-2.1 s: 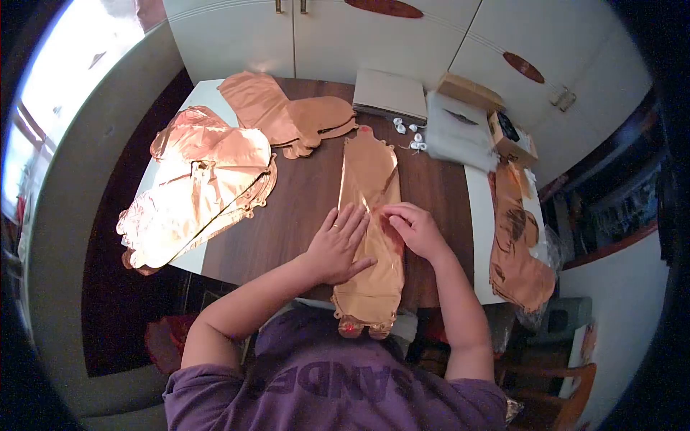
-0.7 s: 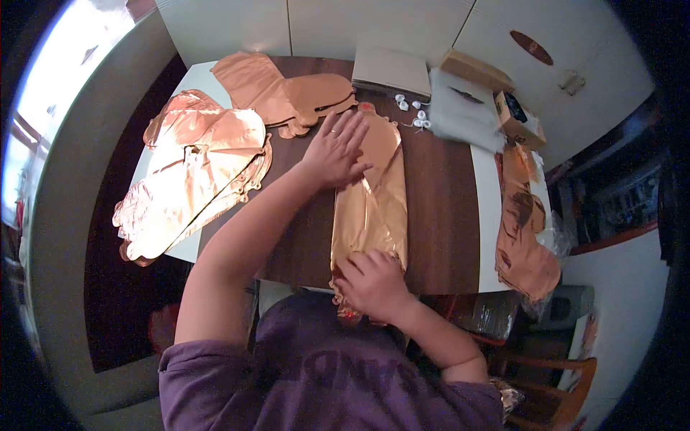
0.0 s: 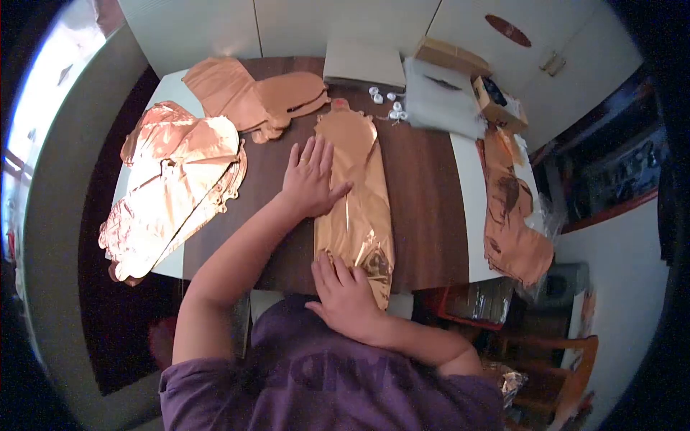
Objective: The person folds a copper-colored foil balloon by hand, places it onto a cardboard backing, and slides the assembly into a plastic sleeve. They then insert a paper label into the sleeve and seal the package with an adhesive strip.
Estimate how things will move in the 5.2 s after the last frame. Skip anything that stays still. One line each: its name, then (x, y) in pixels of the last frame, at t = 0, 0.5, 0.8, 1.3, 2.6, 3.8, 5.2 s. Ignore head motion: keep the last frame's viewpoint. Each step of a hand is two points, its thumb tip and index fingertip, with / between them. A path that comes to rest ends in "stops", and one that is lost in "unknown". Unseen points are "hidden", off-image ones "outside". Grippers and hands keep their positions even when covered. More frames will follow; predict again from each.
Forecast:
copper foil balloon: (354, 205) (353, 199) (353, 185) (354, 189) (355, 279) (367, 220) (371, 179)
cardboard backing card printed FALL: (364, 64) (364, 64) (358, 58) (359, 53) (357, 224) (369, 211) (368, 253)
left hand: (348, 185)/(327, 144) (358, 237)/(339, 187) (357, 235)/(339, 186) (358, 237)/(340, 188) (314, 258)/(334, 238) (320, 246)/(339, 218) (351, 337)/(372, 324)
right hand: (309, 304)/(316, 265) (373, 85)/(377, 78) (371, 77)/(376, 77) (373, 52)/(373, 51) (388, 295)/(386, 284) (401, 233)/(409, 221) (417, 221)/(423, 218)

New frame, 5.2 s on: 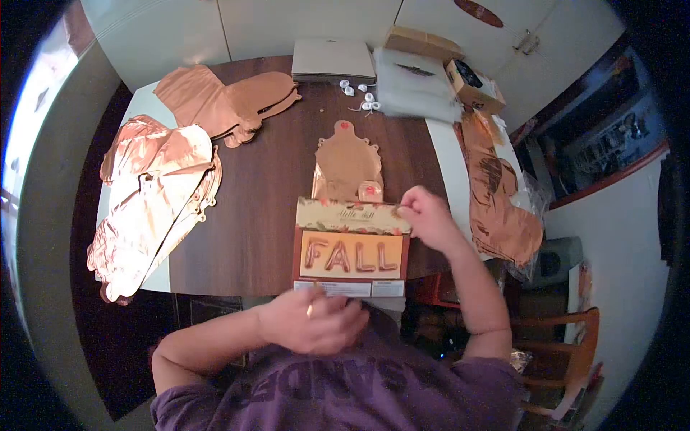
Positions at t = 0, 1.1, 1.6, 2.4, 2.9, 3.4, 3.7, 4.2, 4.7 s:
copper foil balloon: (347, 172) (336, 222) (337, 239) (410, 219) (378, 250) (385, 264) (385, 267) (374, 252) (359, 245)
cardboard backing card printed FALL: (351, 248) (363, 260) (344, 274) (432, 237) (398, 279) (395, 296) (396, 300) (380, 294) (364, 289)
left hand: (342, 335)/(361, 320) (324, 262)/(345, 227) (333, 242)/(345, 189) (310, 228)/(307, 192) (357, 284)/(351, 237) (359, 298)/(361, 250) (359, 300)/(360, 253) (345, 306)/(340, 264) (336, 294)/(344, 267)
right hand: (398, 211)/(404, 207) (369, 220)/(358, 202) (364, 257)/(355, 228) (418, 262)/(422, 253) (387, 284)/(384, 275) (432, 274)/(426, 275) (444, 287)/(425, 272) (403, 277)/(401, 262) (412, 267)/(423, 260)

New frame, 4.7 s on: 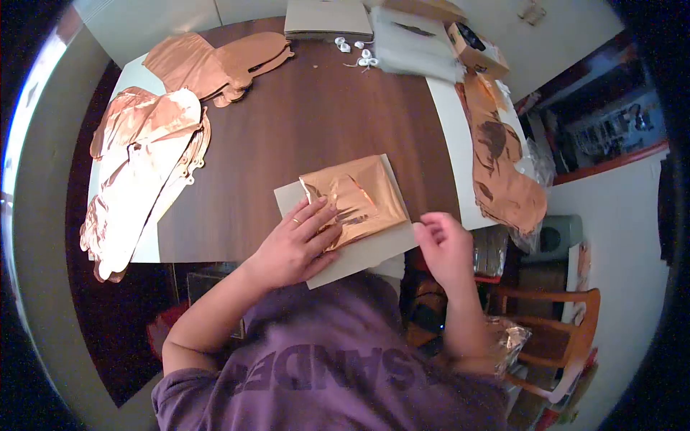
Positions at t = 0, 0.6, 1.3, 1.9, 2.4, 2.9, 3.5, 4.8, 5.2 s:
copper foil balloon: (356, 201) (343, 203) (340, 204) (344, 197) (349, 189) (349, 182) (351, 187) stops
cardboard backing card printed FALL: (361, 250) (346, 256) (338, 258) (342, 250) (348, 242) (341, 230) (321, 246) (318, 248) (346, 241)
left hand: (331, 256)/(340, 226) (322, 257)/(327, 225) (309, 231)/(289, 192) (305, 219)/(293, 176) (313, 210)/(305, 154) (306, 205)/(316, 184) (306, 226)/(313, 200) (296, 263)/(320, 220) (295, 263)/(320, 219)
right hand: (413, 226)/(425, 220) (385, 218)/(385, 214) (377, 219)/(385, 229) (377, 218)/(390, 230) (377, 219)/(397, 227) (380, 221)/(397, 213) (332, 260)/(331, 219) (320, 272)/(327, 224) (367, 250)/(398, 203)

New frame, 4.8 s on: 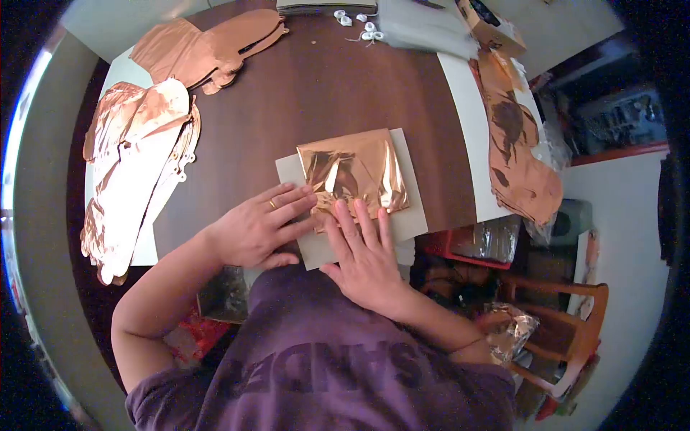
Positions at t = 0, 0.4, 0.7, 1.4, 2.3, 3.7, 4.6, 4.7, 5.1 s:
copper foil balloon: (354, 175) (352, 179) (350, 175) (354, 176) (373, 221) (367, 223) (365, 220) (364, 218) (357, 204)
cardboard backing card printed FALL: (321, 246) (351, 238) (322, 244) (318, 244) (372, 273) (376, 245) (372, 241) (371, 238) (359, 253)
left hand: (298, 263)/(322, 216) (297, 263)/(322, 216) (297, 266)/(321, 217) (311, 167)/(316, 132) (353, 234)/(356, 181) (333, 177)/(334, 176) (346, 174)/(331, 181) (346, 171)/(326, 177) (333, 165)/(318, 146)
right hand: (324, 270)/(330, 219) (375, 245)/(409, 195) (324, 262)/(331, 206) (323, 265)/(326, 208) (390, 257)/(394, 242) (387, 260)/(394, 235) (382, 262)/(384, 255) (380, 255)/(383, 245) (372, 239)/(367, 238)

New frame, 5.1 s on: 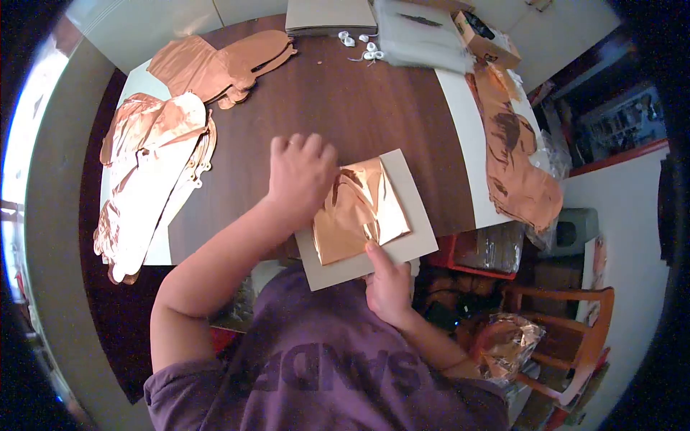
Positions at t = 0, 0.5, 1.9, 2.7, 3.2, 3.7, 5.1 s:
copper foil balloon: (359, 210) (354, 202) (339, 196) (336, 203) (347, 204) (341, 204) (335, 199)
cardboard backing card printed FALL: (361, 256) (354, 255) (341, 261) (351, 259) (353, 258) (479, 153) (309, 251)
small white ribbon coil: (369, 55) (369, 55) (369, 55) (369, 55) (369, 55) (369, 55) (393, 138)
left hand: (337, 175)/(323, 157) (355, 243)/(329, 176) (358, 227)/(314, 176) (312, 258)/(325, 233) (314, 242)/(325, 221) (311, 233)/(316, 217) (298, 231)/(312, 211)
right hand: (373, 243)/(369, 243) (382, 236)/(371, 244) (347, 210)/(355, 161) (348, 208)/(357, 159) (414, 248)/(412, 248) (520, 193)/(514, 186) (398, 145)/(401, 141)

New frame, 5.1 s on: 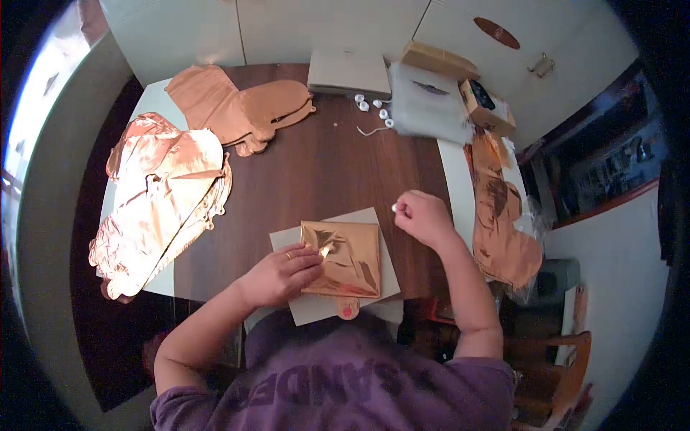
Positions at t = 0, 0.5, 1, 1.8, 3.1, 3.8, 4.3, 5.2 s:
copper foil balloon: (341, 260) (340, 265) (341, 263) (332, 260) (332, 230) (348, 241) (344, 249) (334, 236)
left hand: (304, 284)/(320, 269) (308, 270)/(318, 250) (313, 266)/(320, 252) (324, 312)/(325, 264) (346, 263)/(324, 206) (344, 284)/(329, 216) (334, 301)/(336, 228) (294, 248)/(315, 226)
right hand: (399, 214)/(402, 210) (362, 303)/(360, 271) (359, 281)/(357, 271) (347, 248)/(350, 215) (337, 215)/(340, 183) (379, 246)/(374, 254) (373, 242)/(374, 252) (384, 256)/(383, 246)

